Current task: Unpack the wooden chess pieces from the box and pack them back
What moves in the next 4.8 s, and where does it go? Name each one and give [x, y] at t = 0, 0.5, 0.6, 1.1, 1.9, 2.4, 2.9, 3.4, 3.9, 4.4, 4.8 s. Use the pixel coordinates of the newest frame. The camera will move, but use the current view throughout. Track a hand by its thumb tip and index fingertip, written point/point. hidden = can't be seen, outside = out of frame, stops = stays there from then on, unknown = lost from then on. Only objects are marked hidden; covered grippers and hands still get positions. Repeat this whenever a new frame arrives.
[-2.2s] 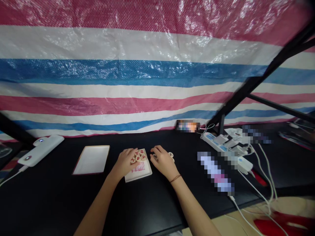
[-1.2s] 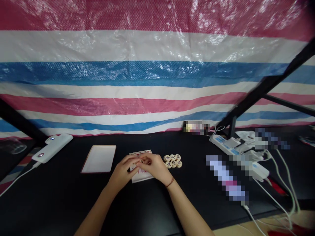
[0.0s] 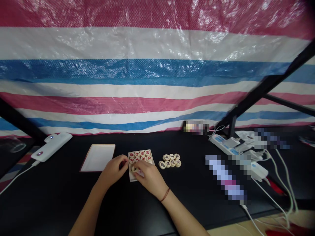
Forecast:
round wooden chess piece: [166, 157] [166, 157] [166, 157] [166, 157] [143, 157] [129, 153] [140, 168] hidden hidden hidden hidden
round wooden chess piece: hidden hidden hidden hidden hidden [151, 152] [153, 151] [145, 167] [140, 167] stops
left hand: [127, 163]/[129, 165] [130, 163]/[130, 164] [130, 163]/[130, 164] [129, 163]/[130, 163] [139, 161]/[143, 153] [129, 154]/[130, 151] [141, 170]/[141, 171] [138, 169]/[141, 161] [134, 168]/[141, 155] [136, 170]/[141, 154] [140, 168]/[143, 153]
right hand: [137, 173]/[133, 171] [135, 172]/[134, 168] [135, 171]/[133, 167] [163, 156]/[162, 156] [145, 158]/[143, 155] [149, 152]/[150, 150] [152, 153]/[152, 148] [145, 171]/[143, 167] [141, 171]/[140, 167] [142, 169]/[141, 163] [169, 155]/[168, 153]

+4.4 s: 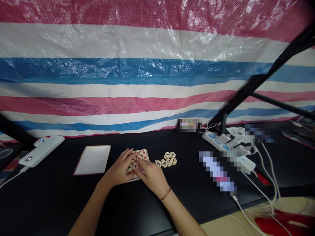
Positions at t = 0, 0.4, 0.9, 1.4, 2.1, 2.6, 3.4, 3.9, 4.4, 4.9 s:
round wooden chess piece: [167, 155] [167, 154] [165, 154] [141, 157] [142, 167] [142, 165] hidden hidden hidden hidden
round wooden chess piece: hidden hidden hidden hidden [152, 148] [151, 156] [142, 165] stops
round wooden chess piece: [172, 155] [172, 155] [172, 155] [172, 155] [172, 155] [172, 155] [172, 155] [171, 153] [169, 152] [144, 155]
left hand: [132, 170]/[137, 154] [137, 168]/[139, 153] [137, 168]/[138, 153] [140, 162]/[142, 155] [144, 168]/[143, 168] [141, 167]/[143, 161] [137, 168]/[139, 153] [142, 168]/[143, 152] [144, 167]/[144, 151] [144, 160]/[145, 155]
right hand: [138, 169]/[136, 163] [164, 154]/[163, 151] [166, 155]/[165, 153] [139, 159]/[138, 154] [150, 151]/[150, 146] [151, 160]/[149, 155] [143, 169]/[142, 166] [166, 149]/[166, 146] [169, 151]/[168, 150] [144, 154]/[145, 151]

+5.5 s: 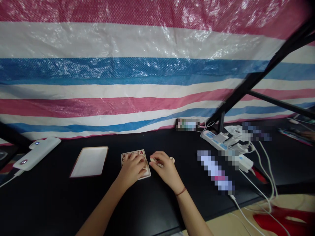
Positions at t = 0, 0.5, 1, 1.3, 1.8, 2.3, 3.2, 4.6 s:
round wooden chess piece: [153, 160] [144, 165] [144, 164] [144, 161] stops
round wooden chess piece: hidden hidden hidden [155, 163] [153, 158] [127, 171] hidden hidden
round wooden chess piece: hidden hidden hidden hidden hidden [136, 160] [131, 173] hidden
round wooden chess piece: [161, 164] [161, 164] [161, 164] [161, 164] [161, 164] [161, 164] [161, 164] [142, 161]
left hand: [145, 168]/[145, 167] [137, 171]/[139, 153] [138, 168]/[139, 153] [139, 166]/[140, 151] [138, 167]/[139, 155] [128, 172]/[131, 169] [127, 178]/[128, 170] [137, 168]/[141, 158]
right hand: [151, 162]/[150, 158] [145, 168]/[144, 169] [143, 168]/[143, 168] [154, 160]/[151, 156] [150, 162]/[148, 157] [133, 164]/[134, 159] [130, 178]/[131, 173] [140, 166]/[138, 159]

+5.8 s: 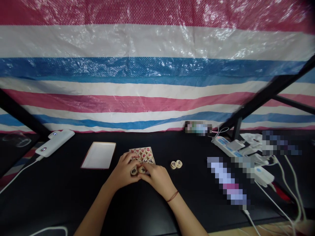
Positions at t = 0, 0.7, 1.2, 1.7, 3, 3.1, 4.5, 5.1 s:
round wooden chess piece: [173, 165] [173, 166] [168, 159] [147, 158] [147, 169] [146, 169] hidden [145, 168]
round wooden chess piece: [179, 164] [179, 164] [179, 164] [179, 164] [179, 164] [179, 164] [161, 163] [143, 148]
round wooden chess piece: hidden hidden hidden hidden hidden hidden [175, 165] [153, 167]
left hand: [138, 173]/[139, 167] [140, 175]/[141, 169] [143, 162]/[147, 157] [142, 162]/[145, 157] [144, 175]/[143, 168] [144, 175]/[145, 168] [158, 168]/[162, 161] [145, 150]/[147, 145]
right hand: [139, 175]/[141, 169] [171, 168]/[165, 158] [169, 161]/[164, 157] [146, 160]/[146, 156] [146, 172]/[146, 170] [147, 171]/[146, 170] [173, 166]/[171, 162] [156, 171]/[155, 170]

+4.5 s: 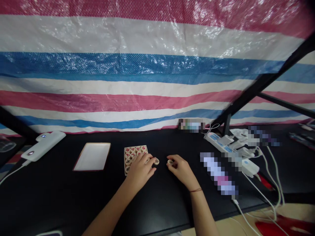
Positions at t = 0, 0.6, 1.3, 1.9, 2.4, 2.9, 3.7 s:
chess box lid: [93, 157] [93, 157] [93, 157] [93, 157] [93, 156] [138, 147] [136, 156]
round wooden chess piece: [156, 161] [138, 147] [146, 167] [147, 167] [147, 166] hidden hidden
round wooden chess piece: [170, 162] [149, 166] hidden hidden hidden hidden hidden
left hand: [154, 166]/[158, 159] [140, 149]/[142, 144] [148, 170]/[149, 169] [149, 169]/[147, 169] [107, 156]/[102, 151] [123, 150]/[125, 145] [123, 159]/[123, 155]
right hand: [169, 164]/[166, 160] [151, 169]/[151, 169] [153, 167]/[151, 169] [151, 171]/[151, 170] [150, 171]/[149, 168] [151, 154]/[154, 141] [142, 166]/[145, 154]

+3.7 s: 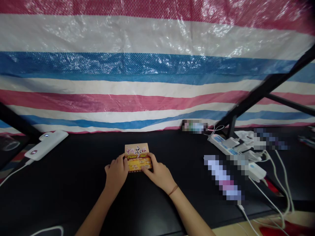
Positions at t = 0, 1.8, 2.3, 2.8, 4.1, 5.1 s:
chess box lid: [138, 157] [137, 154] [137, 154] [137, 154] [101, 161] [95, 160]
left hand: [124, 160]/[124, 156] [118, 144]/[118, 148] [132, 130]/[134, 133] [130, 142]/[132, 140] [112, 125]/[114, 128] [119, 159]/[122, 152]
right hand: [144, 167]/[147, 156] outside unknown

